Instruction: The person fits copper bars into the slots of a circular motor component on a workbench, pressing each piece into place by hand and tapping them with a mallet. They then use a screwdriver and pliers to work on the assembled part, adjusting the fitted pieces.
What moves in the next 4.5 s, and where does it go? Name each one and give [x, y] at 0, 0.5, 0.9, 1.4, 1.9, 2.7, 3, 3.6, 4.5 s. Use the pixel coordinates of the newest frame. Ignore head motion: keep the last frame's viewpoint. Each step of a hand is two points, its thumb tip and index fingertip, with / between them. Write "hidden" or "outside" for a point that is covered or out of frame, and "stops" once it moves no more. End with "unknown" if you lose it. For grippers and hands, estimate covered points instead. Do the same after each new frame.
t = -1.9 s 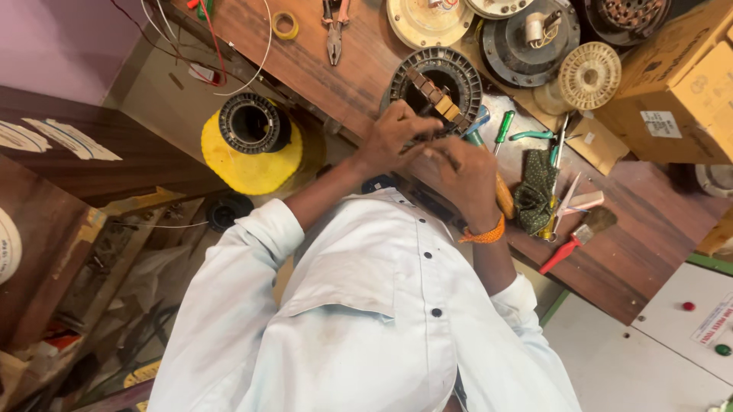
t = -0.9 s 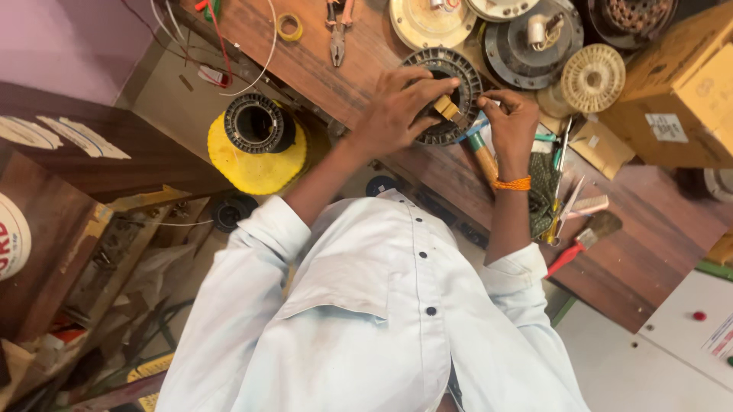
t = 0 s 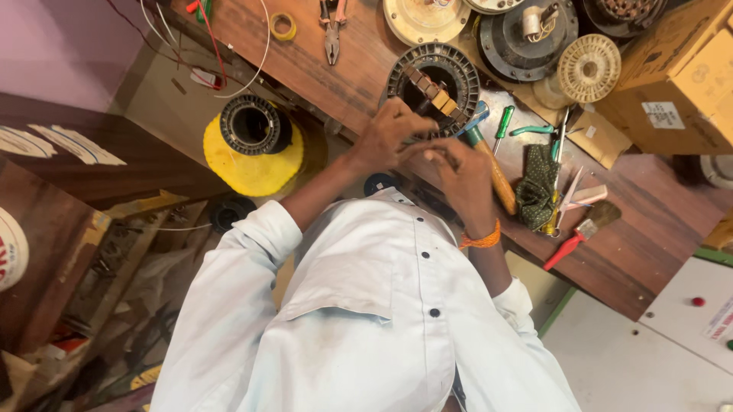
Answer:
left hand: [432, 149]/[435, 123] [433, 102]/[404, 61] [438, 91]/[457, 70] [427, 105]/[450, 88] [418, 153]/[427, 141] [434, 101]/[421, 81] [436, 113]/[448, 89] [418, 143]/[420, 132] [430, 101]/[412, 75]
right hand: [430, 152]/[433, 147] [455, 59]/[462, 64] [471, 68]/[477, 68] [459, 136]/[460, 134] [420, 162]/[421, 154] [475, 82]/[481, 79] [475, 134]/[476, 131] [422, 150]/[421, 142] [478, 84]/[483, 85]

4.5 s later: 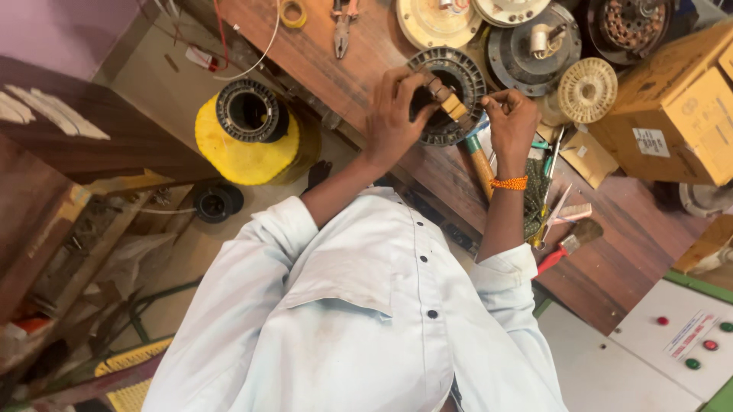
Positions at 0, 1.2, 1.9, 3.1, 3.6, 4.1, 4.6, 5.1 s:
left hand: [435, 105]/[422, 78] [429, 114]/[451, 96] [429, 126]/[419, 128] [433, 107]/[452, 96] [436, 114]/[453, 118] [433, 118]/[425, 119] [437, 110]/[423, 81] [433, 113]/[450, 97]
right hand: [482, 94]/[487, 95] [424, 150]/[424, 147] [450, 130]/[453, 128] [469, 134]/[469, 134] [420, 153]/[417, 155] [462, 86]/[465, 87] [495, 94]/[497, 92] [449, 146]/[449, 143]

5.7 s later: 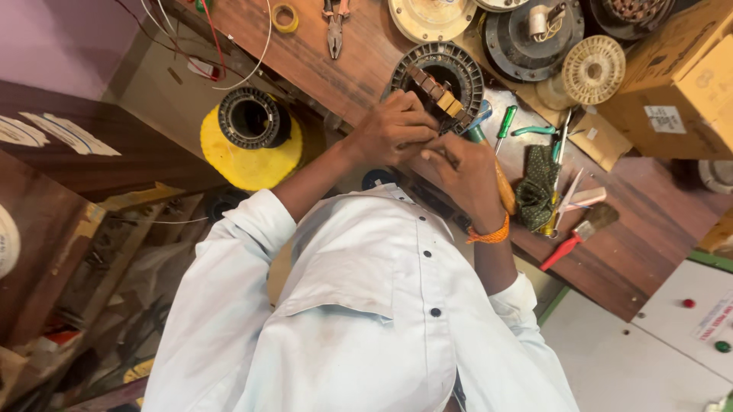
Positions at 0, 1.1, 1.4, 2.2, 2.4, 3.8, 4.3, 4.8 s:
motor stator with yellow insulation on a black slotted ring: [438, 93] [438, 89] [434, 93] [431, 97] [427, 99] [430, 107] [435, 95] [439, 91]
left hand: [430, 149]/[435, 138] [436, 107]/[417, 76] [427, 112]/[450, 95] [443, 72]/[449, 65] [447, 91]/[444, 86] [430, 84]/[436, 74] [427, 139]/[419, 132] [430, 106]/[419, 102]
right hand: [426, 154]/[434, 149] [482, 102]/[486, 102] [480, 136]/[482, 137] [466, 115]/[464, 121] [472, 108]/[469, 115] [398, 152]/[401, 153] [448, 134]/[450, 131] [463, 68]/[468, 71]

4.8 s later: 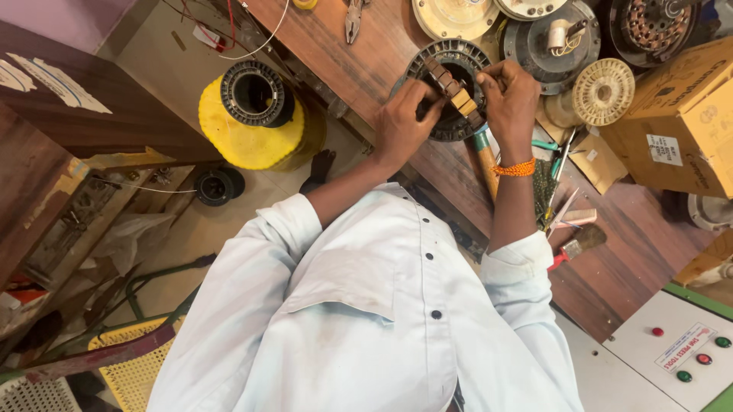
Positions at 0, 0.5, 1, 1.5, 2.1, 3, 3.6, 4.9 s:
left hand: [440, 104]/[430, 98] [444, 109]/[464, 92] [429, 145]/[455, 141] [441, 117]/[440, 69] [450, 98]/[478, 82] [417, 141]/[438, 132] [446, 104]/[441, 104] [450, 110]/[468, 81]
right hand: [478, 70]/[483, 74] [483, 129]/[477, 127] [437, 146]/[441, 142] [486, 75]/[492, 76] [498, 93]/[502, 93] [420, 149]/[423, 146] [474, 76]/[479, 77] [432, 136]/[432, 135]

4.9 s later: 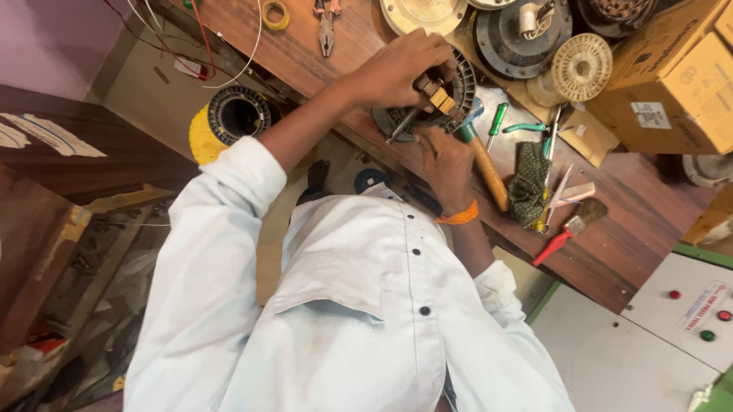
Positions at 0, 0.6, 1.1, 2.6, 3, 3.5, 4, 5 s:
motor stator with yellow insulation on a black slotted ring: [431, 90] [437, 87] [436, 85] [424, 99] [427, 99] [441, 70] [433, 74] [436, 67]
left hand: [432, 107]/[445, 77] [429, 110]/[425, 112] [448, 94]/[449, 79] [426, 140]/[425, 125] [424, 115]/[396, 73] [433, 75]/[423, 34] [419, 79]/[446, 72] [435, 110]/[425, 108]
right hand: [418, 135]/[418, 134] [465, 77]/[468, 79] [473, 75]/[475, 76] [418, 150]/[415, 143] [452, 90]/[456, 92] [468, 81]/[469, 82] [453, 105]/[454, 104] [447, 100]/[444, 96]

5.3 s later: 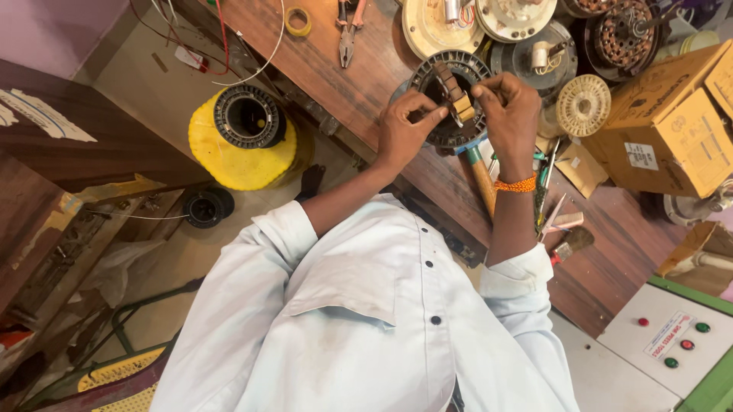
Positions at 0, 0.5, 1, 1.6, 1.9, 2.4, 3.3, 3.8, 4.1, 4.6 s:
left hand: [442, 111]/[432, 114] [450, 100]/[484, 90] [430, 109]/[456, 98] [434, 152]/[435, 127] [432, 118]/[423, 98] [446, 104]/[472, 91] [422, 142]/[442, 135] [444, 111]/[436, 114] [451, 105]/[446, 97] [454, 115]/[470, 101]
right hand: [474, 86]/[477, 89] [477, 103]/[477, 104] [464, 133]/[463, 133] [433, 156]/[435, 158] [470, 89]/[474, 93] [476, 112]/[477, 115] [422, 149]/[422, 148] [488, 85]/[488, 89] [483, 92]/[485, 93] [479, 147]/[480, 146]

